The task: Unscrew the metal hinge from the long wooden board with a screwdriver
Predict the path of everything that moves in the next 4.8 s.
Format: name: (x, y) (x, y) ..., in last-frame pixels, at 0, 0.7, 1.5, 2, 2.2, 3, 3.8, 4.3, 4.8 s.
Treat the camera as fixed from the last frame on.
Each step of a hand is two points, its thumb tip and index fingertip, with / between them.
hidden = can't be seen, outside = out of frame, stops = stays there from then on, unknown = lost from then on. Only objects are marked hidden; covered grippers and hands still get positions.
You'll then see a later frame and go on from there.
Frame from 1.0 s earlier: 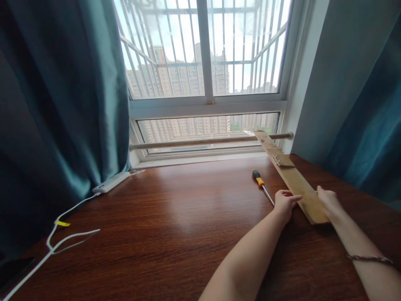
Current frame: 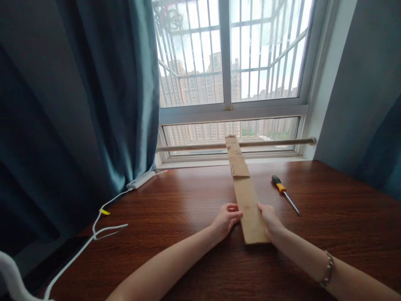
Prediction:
black and yellow screwdriver: (283, 191) (283, 191) (283, 191) (283, 191) (280, 187) (278, 167) (247, 159) (241, 157) (245, 159)
small wooden piece: (239, 167) (238, 170) (239, 170) (226, 168) (221, 173) stops
left hand: (245, 212)/(238, 207) (246, 214)/(240, 209) (241, 181)/(236, 168) (235, 175)/(231, 171) (233, 176)/(232, 173) (229, 176)/(229, 176) stops

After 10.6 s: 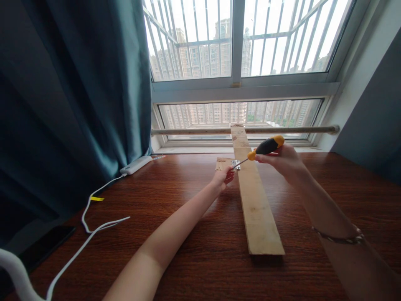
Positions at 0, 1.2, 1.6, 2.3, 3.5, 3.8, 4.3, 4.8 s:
black and yellow screwdriver: (255, 155) (255, 152) (283, 148) (280, 175) (281, 178) (281, 179) (282, 183) (282, 183)
right hand: (253, 157)/(258, 153) (253, 150)/(265, 150) (292, 135)/(292, 141) (271, 171)/(279, 172) (273, 174)/(281, 176) (251, 161)/(253, 158) (233, 167)/(233, 166) (240, 155)/(242, 156)

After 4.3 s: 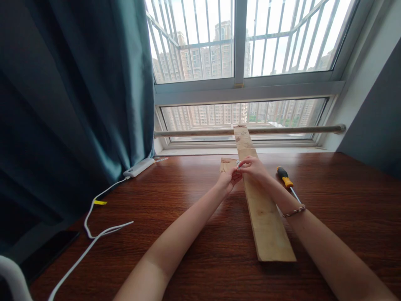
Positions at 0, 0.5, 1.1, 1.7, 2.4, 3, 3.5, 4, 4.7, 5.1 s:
small wooden piece: (228, 166) (229, 166) (229, 166) (229, 168) (220, 168) (170, 192) (167, 201) (169, 198) (162, 201) (162, 201)
left hand: (238, 169)/(241, 168) (239, 170)/(240, 168) (239, 167)/(239, 166) (240, 169)/(238, 168) (226, 167)/(224, 168) (178, 193)/(174, 193) (163, 202)/(158, 198) (172, 204)/(172, 199) (211, 198)/(214, 194) (212, 204)/(212, 202)
right hand: (238, 169)/(238, 167) (246, 156)/(247, 157) (239, 164)/(240, 161) (237, 160)/(239, 159) (241, 156)/(243, 155) (240, 158)/(241, 157) (240, 160)/(242, 159) (240, 158)/(243, 159) (207, 196)/(209, 196) (206, 202)/(207, 200)

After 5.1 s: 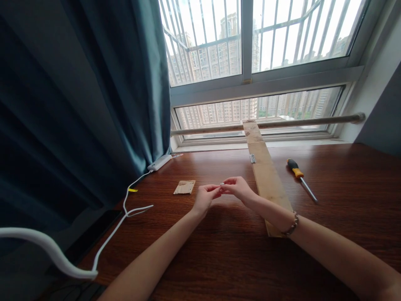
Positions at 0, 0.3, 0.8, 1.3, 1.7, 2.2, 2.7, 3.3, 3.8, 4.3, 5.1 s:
black and yellow screwdriver: (300, 176) (300, 176) (300, 176) (300, 176) (300, 176) (300, 176) (300, 176) (299, 173) (301, 147) (280, 136) (278, 136)
left hand: (225, 188)/(225, 188) (225, 188)/(225, 188) (202, 182)/(203, 184) (195, 184)/(195, 187) (195, 185)/(195, 187) (194, 184)/(191, 184) (206, 183)/(206, 180) (242, 152)/(249, 160) (250, 155)/(253, 159) stops
right hand: (220, 187)/(221, 186) (221, 188)/(222, 186) (223, 193)/(222, 187) (222, 193)/(221, 190) (221, 193)/(221, 191) (222, 193)/(221, 192) (226, 175)/(226, 175) (290, 169)/(298, 168) (297, 144)/(298, 147) (277, 131)/(280, 134) (274, 133)/(277, 136)

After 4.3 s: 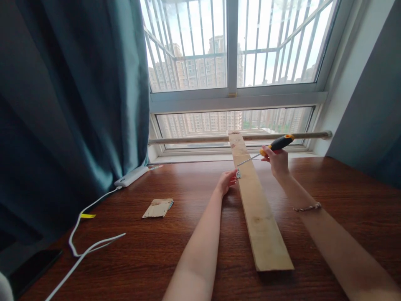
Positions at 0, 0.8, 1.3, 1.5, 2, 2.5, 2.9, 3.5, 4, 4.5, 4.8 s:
black and yellow screwdriver: (265, 151) (264, 152) (262, 151) (262, 151) (262, 153) (261, 154) stops
right hand: (263, 146)/(265, 149) (260, 148)/(263, 151) (256, 151)/(259, 151) (256, 152)/(259, 151) (256, 150)/(260, 151) (255, 151)/(260, 152) (252, 151)/(259, 154) (252, 153)/(257, 152) (248, 155)/(259, 152) (250, 153)/(259, 151) (252, 152)/(261, 150)

